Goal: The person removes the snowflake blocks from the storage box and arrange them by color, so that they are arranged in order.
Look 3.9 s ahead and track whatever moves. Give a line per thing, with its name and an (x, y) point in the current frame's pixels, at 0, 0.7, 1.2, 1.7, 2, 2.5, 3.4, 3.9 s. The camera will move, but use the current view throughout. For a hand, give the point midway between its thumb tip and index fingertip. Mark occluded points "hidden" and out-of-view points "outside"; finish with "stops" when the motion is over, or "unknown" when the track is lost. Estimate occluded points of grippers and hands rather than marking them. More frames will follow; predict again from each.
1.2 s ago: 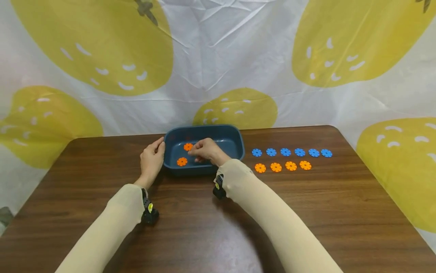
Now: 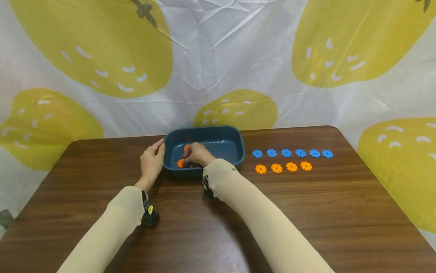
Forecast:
orange snowflake block: (181, 163) (181, 163) (181, 164) (181, 164) (181, 161) (182, 153) (192, 143) (205, 141)
right hand: (188, 161) (189, 161) (189, 163) (189, 162) (189, 160) (192, 153) (201, 145) (213, 143)

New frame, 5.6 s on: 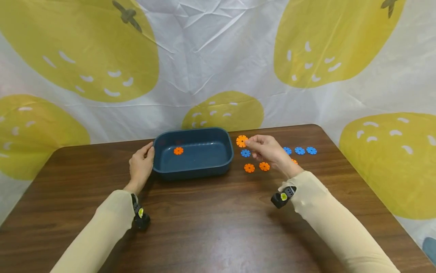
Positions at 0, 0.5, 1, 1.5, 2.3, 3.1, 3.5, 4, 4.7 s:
orange snowflake block: (242, 141) (263, 142) (280, 144) (296, 150) (304, 158) (306, 160) stops
right hand: (247, 143) (267, 145) (283, 147) (297, 153) (304, 160) stops

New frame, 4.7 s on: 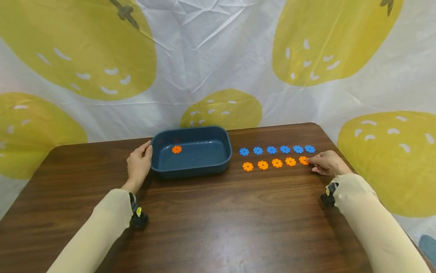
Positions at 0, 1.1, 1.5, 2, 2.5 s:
right hand: (305, 161) (289, 146) (274, 141) (248, 135) (225, 135)

